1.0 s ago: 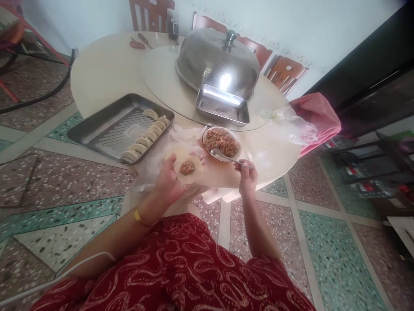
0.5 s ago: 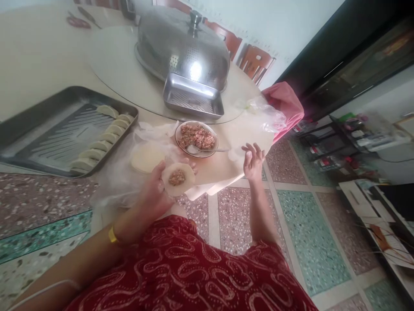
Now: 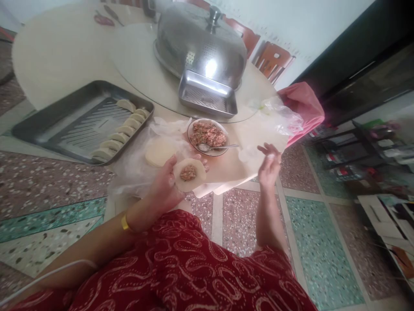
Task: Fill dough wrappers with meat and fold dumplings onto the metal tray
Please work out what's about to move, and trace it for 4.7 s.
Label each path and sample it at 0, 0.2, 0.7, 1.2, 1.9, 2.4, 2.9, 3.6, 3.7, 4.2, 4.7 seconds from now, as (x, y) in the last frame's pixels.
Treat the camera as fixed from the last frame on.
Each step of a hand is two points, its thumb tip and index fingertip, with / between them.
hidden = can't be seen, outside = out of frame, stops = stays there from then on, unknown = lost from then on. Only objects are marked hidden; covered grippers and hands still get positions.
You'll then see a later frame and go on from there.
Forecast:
round dough wrapper with meat filling: (189, 174) (186, 176) (176, 178) (177, 171) (186, 169) (182, 169) (177, 164) (176, 167) (175, 167) (192, 170) (195, 173)
left hand: (178, 157)/(199, 157) (173, 154)/(198, 158) (161, 155)/(189, 158) (156, 151)/(185, 151) (169, 149)/(193, 150) (165, 146)/(192, 148) (156, 142)/(186, 142) (154, 144)/(183, 143) (154, 145)/(181, 146) (173, 149)/(196, 151) (178, 150)/(203, 153)
right hand: (270, 154)/(259, 146) (267, 163)/(248, 151) (204, 172)/(190, 156) (225, 173)/(208, 166) (266, 153)/(257, 148) (217, 180)/(203, 168) (200, 197)/(187, 184) (180, 214)/(161, 196) (186, 206)/(170, 188) (257, 153)/(248, 149) unknown

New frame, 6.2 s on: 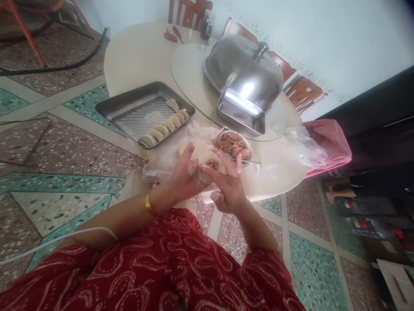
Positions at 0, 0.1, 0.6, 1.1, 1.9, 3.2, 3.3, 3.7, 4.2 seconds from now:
round dough wrapper with meat filling: (211, 166) (210, 165) (208, 164) (216, 168) (224, 170) (206, 159) (205, 159) (203, 158) (210, 169)
left hand: (196, 143)/(221, 151) (195, 142)/(221, 150) (188, 140)/(214, 143) (201, 143)/(222, 149) (207, 145)/(229, 152) (185, 133)/(212, 137) (184, 133)/(212, 136) (185, 135)/(211, 138) (197, 141)/(220, 148)
right hand: (210, 195)/(198, 167) (204, 196)/(197, 167) (208, 206)/(198, 176) (291, 179)/(285, 170) unknown

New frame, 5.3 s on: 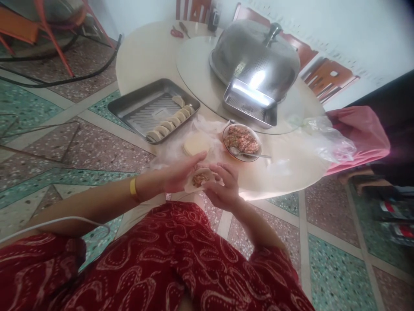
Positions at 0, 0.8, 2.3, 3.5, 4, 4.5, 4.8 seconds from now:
round dough wrapper with meat filling: (201, 179) (202, 177) (198, 182) (202, 170) stops
left hand: (209, 153)/(220, 173) (206, 176)/(219, 158) (206, 156)/(216, 161) (206, 160)/(211, 161) (209, 159)/(213, 162) (212, 163)/(214, 166) (210, 161)/(210, 166)
right hand: (203, 187)/(202, 187) (203, 186)/(201, 187) (202, 172)/(200, 171) (214, 182)/(206, 179) (206, 184)/(202, 185) (202, 180)/(198, 181) (204, 177)/(200, 177)

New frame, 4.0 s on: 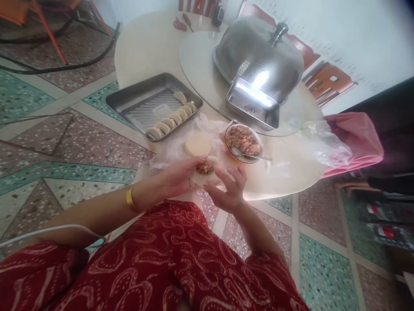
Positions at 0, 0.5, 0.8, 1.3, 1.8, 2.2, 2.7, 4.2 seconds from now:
round dough wrapper with meat filling: (206, 170) (203, 168) (204, 169) (203, 172) (206, 165) (203, 162) (202, 154) (194, 155)
left hand: (213, 160)/(216, 163) (216, 165)/(217, 168) (213, 163)/(213, 167) (212, 158)/(215, 169) (211, 154)/(216, 163) (207, 149)/(213, 160) (205, 163)/(204, 149) (187, 157)/(190, 148)
right hand: (208, 185)/(204, 186) (204, 182)/(200, 182) (206, 179)/(202, 178) (211, 170)/(207, 168) (211, 162)/(210, 153) (210, 161)/(207, 159) (211, 155)/(209, 154) (200, 153)/(198, 154)

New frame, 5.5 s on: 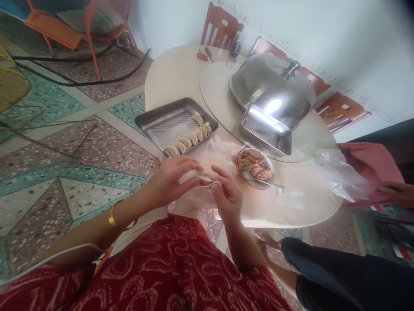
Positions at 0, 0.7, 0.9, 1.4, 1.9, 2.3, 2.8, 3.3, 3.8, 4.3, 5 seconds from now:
round dough wrapper with meat filling: (206, 181) (204, 184) (203, 183) (203, 181) (197, 180) (193, 182) (191, 182) stops
left hand: (200, 178)/(202, 172) (200, 179)/(198, 183) (199, 181)/(201, 185) (198, 182)/(201, 182) (190, 181)/(186, 183) (187, 176)/(186, 180) (186, 177)/(187, 181) (184, 179)/(182, 182) (184, 178)/(181, 181) (183, 180)/(185, 184) (182, 181)/(179, 186)
right hand: (211, 185)/(209, 178) (201, 189)/(200, 190) (201, 188)/(200, 189) (200, 186)/(197, 175) (202, 182)/(197, 179) (195, 186)/(190, 186) (192, 187)/(189, 186) (189, 185)/(185, 183) (187, 185)/(187, 185) (186, 185)/(188, 183) (186, 185)/(184, 181)

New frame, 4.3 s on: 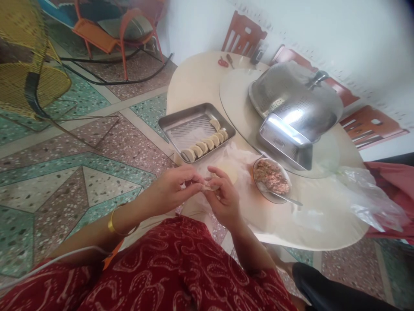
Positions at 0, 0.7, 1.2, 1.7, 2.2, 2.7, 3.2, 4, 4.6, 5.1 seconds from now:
round dough wrapper with meat filling: (207, 184) (207, 185) (208, 183) (206, 185) (205, 185) (204, 182) (212, 182) (211, 184) (210, 182) (217, 184)
left hand: (202, 184)/(203, 189) (201, 185)/(197, 190) (201, 188)/(202, 183) (200, 185)/(198, 186) (200, 180)/(199, 184) (199, 185)/(193, 179) (206, 175)/(212, 173) (212, 189)/(210, 186) (213, 187)/(212, 178) (213, 185)/(214, 183)
right hand: (204, 190)/(206, 189) (204, 190)/(203, 186) (206, 186)/(207, 183) (206, 185)/(205, 182) (209, 186)/(203, 181) (212, 181)/(206, 177) (225, 182)/(216, 166) (221, 182)/(218, 185) (220, 185)/(211, 184) (227, 188)/(223, 185)

